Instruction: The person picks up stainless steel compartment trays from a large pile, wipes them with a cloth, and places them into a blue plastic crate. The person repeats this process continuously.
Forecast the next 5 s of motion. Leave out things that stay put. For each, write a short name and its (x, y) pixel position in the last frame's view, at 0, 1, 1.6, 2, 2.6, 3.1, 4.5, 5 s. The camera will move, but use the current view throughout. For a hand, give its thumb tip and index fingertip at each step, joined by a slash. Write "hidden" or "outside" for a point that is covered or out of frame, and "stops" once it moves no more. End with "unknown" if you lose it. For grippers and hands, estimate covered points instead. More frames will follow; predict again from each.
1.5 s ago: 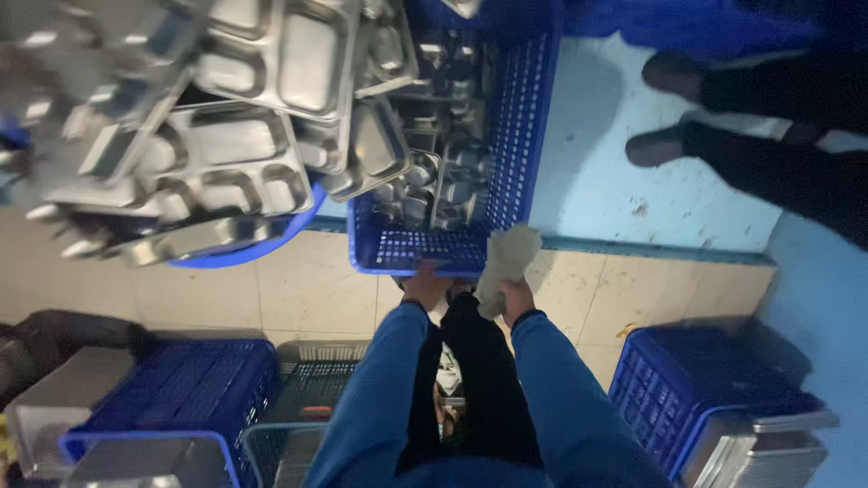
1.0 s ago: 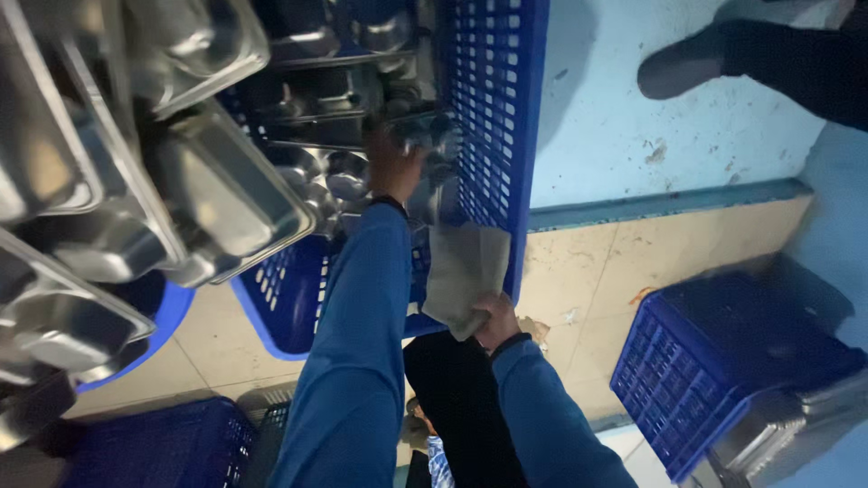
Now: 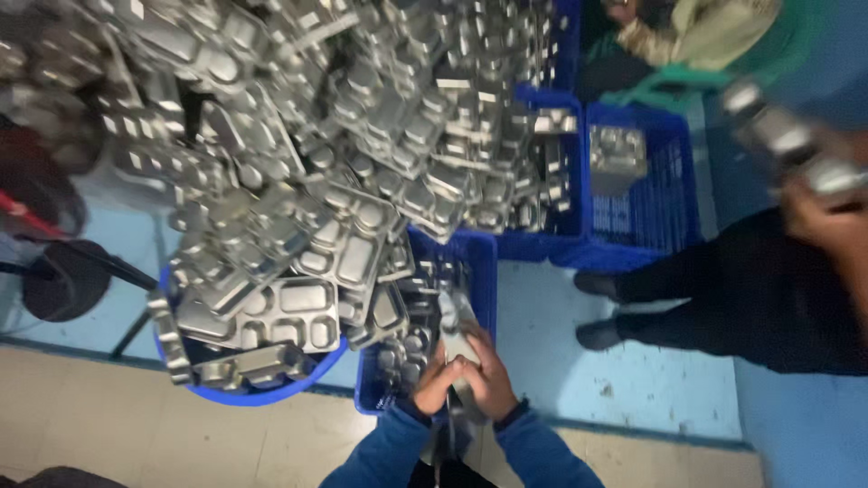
light grey wiping cloth: (460, 346) (392, 465) (480, 342) (471, 333) (538, 277) (532, 275) (417, 388) (370, 459)
stainless steel compartment tray: (450, 355) (353, 324) (370, 314) (382, 357) (462, 372) (454, 397) (395, 305) (434, 286)
left hand: (457, 365)/(460, 334) (282, 372)/(304, 302) (196, 396)/(266, 303) (271, 369)/(337, 322) outside/(447, 438) outside/(485, 466) (333, 352)/(335, 308) (332, 392)/(355, 335)
right hand: (463, 362)/(461, 332) (401, 430)/(403, 382) (500, 334)/(491, 313) (471, 348)/(459, 326) (569, 291)/(518, 251) (577, 284)/(520, 262) (378, 481)/(368, 419) (383, 403)/(378, 405)

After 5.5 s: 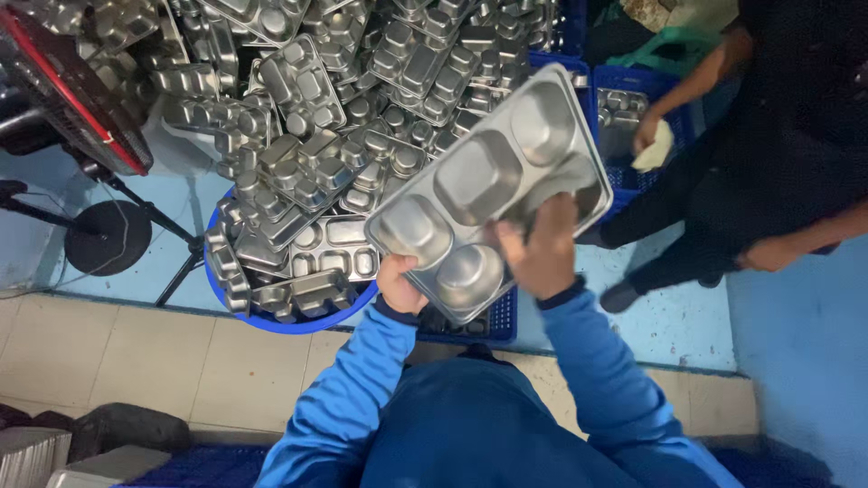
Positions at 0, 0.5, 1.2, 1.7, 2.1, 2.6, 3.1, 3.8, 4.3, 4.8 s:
light grey wiping cloth: (553, 197) (553, 182) (494, 258) (515, 276) (578, 220) (509, 251) (371, 313) (259, 450) outside (206, 468)
stainless steel compartment tray: (488, 197) (475, 242) (485, 255) (515, 235) (493, 217) (468, 199) (340, 220) (209, 420) outside outside
left hand: (406, 259)/(418, 222) (411, 282)/(427, 240) (452, 274)/(453, 236) (510, 256)/(505, 224) (457, 237)/(460, 216) (461, 228)/(450, 204) (288, 304)/(277, 271) outside outside outside
right hand: (507, 227)/(540, 204) (504, 223)/(535, 183) (489, 245)/(482, 220) (491, 313)/(500, 261) (576, 230)/(613, 187) (494, 320)/(494, 270) (374, 293)/(356, 273) (220, 435)/(216, 431) outside (210, 459)/(199, 446)

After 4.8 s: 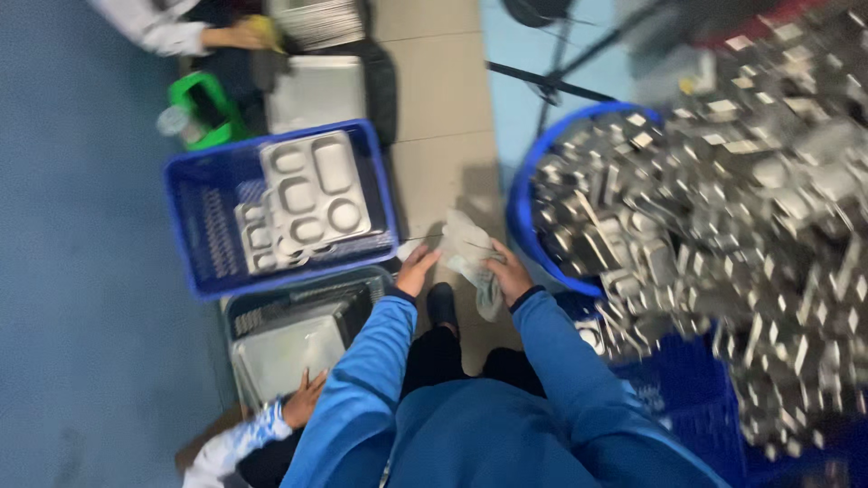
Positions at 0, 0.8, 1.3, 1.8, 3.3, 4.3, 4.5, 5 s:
light grey wiping cloth: (469, 255) (622, 427) outside (628, 434) (522, 390) outside outside outside
stainless steel compartment tray: hidden hidden hidden hidden (589, 348) outside outside outside
left hand: (442, 246)/(428, 236) (602, 388)/(613, 373) outside (624, 382)/(628, 382) (575, 380)/(570, 379) (826, 430)/(832, 447) (838, 441)/(844, 442) outside
right hand: (483, 262)/(482, 238) (642, 457)/(649, 438) outside/(647, 475) (609, 466)/(617, 459) (509, 399)/(512, 398) outside outside outside

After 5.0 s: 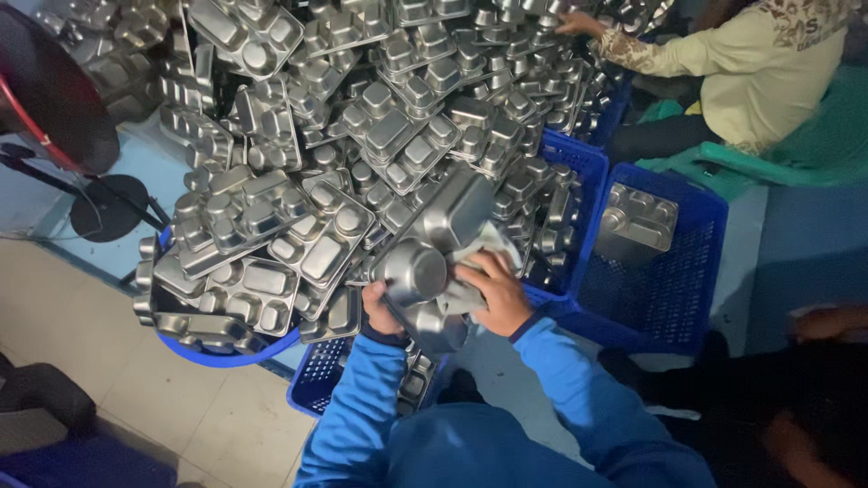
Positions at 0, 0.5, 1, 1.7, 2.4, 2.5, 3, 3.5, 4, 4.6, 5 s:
light grey wiping cloth: (477, 271) (532, 275) (515, 237) (521, 276) (520, 237) (501, 257) (431, 332) (412, 274) (410, 258) (400, 287) (473, 294)
stainless steel compartment tray: (431, 258) (434, 273) (486, 279) (452, 233) (413, 250) (405, 230) (368, 183) (422, 215) (439, 232) (416, 214) (397, 214)
left hand: (376, 279)/(411, 250) (365, 288)/(398, 255) (464, 362)/(475, 279) (405, 290)/(360, 263) (308, 269)/(338, 246) (287, 277)/(330, 234) (387, 279)/(376, 230) (384, 256)/(407, 234) (397, 259)/(422, 252) (377, 257)/(394, 241) (346, 267)/(376, 252)
right hand: (475, 305)/(457, 267) (538, 268)/(525, 269) (515, 244)/(518, 220) (491, 274)/(494, 259) (506, 225)/(507, 206) (496, 226)/(499, 211) (432, 291)/(425, 283) (428, 310)/(421, 309) (407, 285)/(395, 282) (392, 299)/(391, 294) (470, 273)/(445, 243)

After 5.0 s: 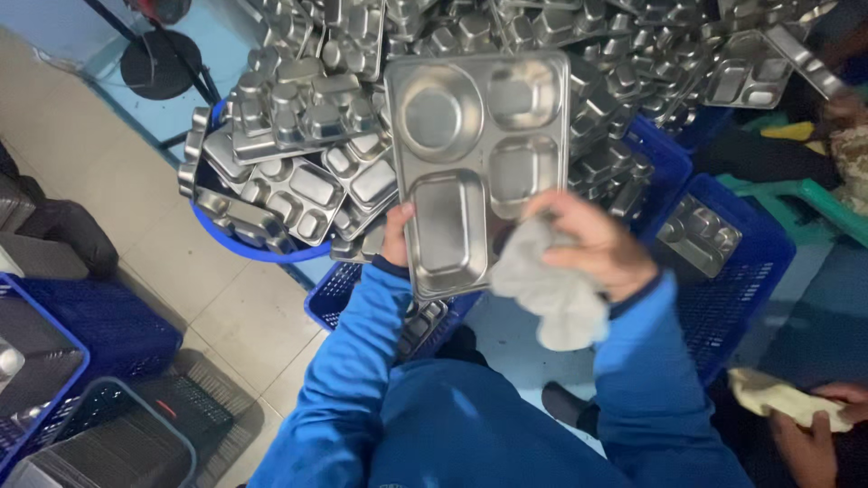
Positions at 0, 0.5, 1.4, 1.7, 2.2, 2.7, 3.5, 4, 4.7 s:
light grey wiping cloth: (547, 282) (488, 212) (530, 199) (505, 261) (462, 256) (480, 267) (259, 329) (149, 333) (190, 313)
stainless steel compartment tray: (477, 169) (495, 178) (463, 205) (454, 213) (403, 204) (379, 240) (156, 312) (78, 361) outside
left hand: (409, 207)/(440, 201) (450, 215)/(466, 180) (396, 251)/(440, 230) (384, 251)/(425, 226) (359, 258)/(393, 232) (352, 278)/(373, 269) (218, 332)/(183, 350) (107, 396)/(78, 423) (125, 353)/(116, 386)
right hand: (551, 260)/(535, 220) (451, 296)/(464, 226) (478, 263)/(506, 198) (496, 280)/(506, 263) (434, 283)/(455, 258) (475, 256)/(475, 240) (237, 316)/(230, 301) (120, 332)/(128, 322) (169, 320)/(174, 310)

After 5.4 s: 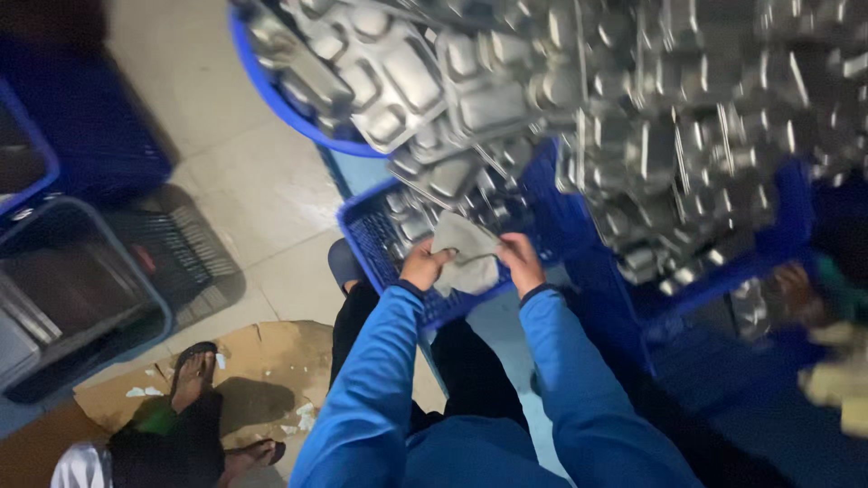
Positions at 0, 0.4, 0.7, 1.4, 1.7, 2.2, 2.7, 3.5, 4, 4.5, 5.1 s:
light grey wiping cloth: (465, 253) (507, 259) (496, 268) (497, 272) (506, 282) (552, 387) outside outside (790, 428) outside (818, 480)
stainless steel compartment tray: hidden (496, 189) (484, 206) (466, 224) (486, 267) (525, 384) outside (592, 403) (614, 429) outside (640, 438)
left hand: (454, 258)/(458, 248) (506, 286)/(508, 269) (476, 241)/(472, 234) (460, 262)/(448, 236) (503, 318)/(484, 274) (517, 378)/(531, 307) outside/(627, 473) (470, 384)/(528, 346) outside/(589, 448) outside outside
right hand: (501, 249)/(499, 239) (512, 272)/(501, 266) (504, 284)/(502, 270) (502, 289)/(499, 277) (496, 299)/(494, 282) (512, 456)/(532, 383) outside outside (824, 446)/(781, 373) outside outside/(867, 440)

